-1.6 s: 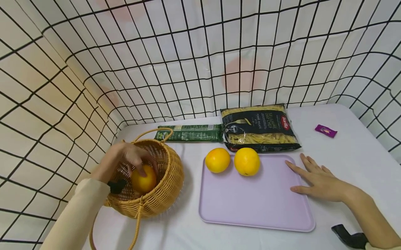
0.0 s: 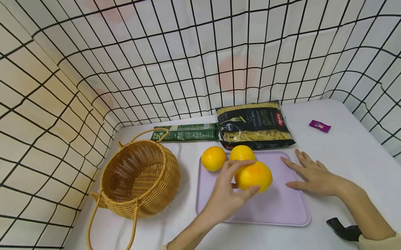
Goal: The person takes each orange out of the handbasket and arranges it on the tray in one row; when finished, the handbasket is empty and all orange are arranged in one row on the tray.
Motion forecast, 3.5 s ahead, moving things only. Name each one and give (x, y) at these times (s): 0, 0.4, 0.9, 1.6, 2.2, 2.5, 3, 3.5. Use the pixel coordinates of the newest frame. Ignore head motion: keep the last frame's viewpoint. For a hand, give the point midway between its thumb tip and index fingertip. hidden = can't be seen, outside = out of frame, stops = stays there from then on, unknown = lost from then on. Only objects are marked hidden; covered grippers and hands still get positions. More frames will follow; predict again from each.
orange: (254, 177) (290, 175) (282, 156) (282, 156) (282, 157) (283, 157) (283, 157) hidden
left hand: (259, 175) (292, 170) (286, 152) (286, 152) (286, 155) stops
right hand: (286, 171) (294, 172) (294, 183) (297, 192) stops

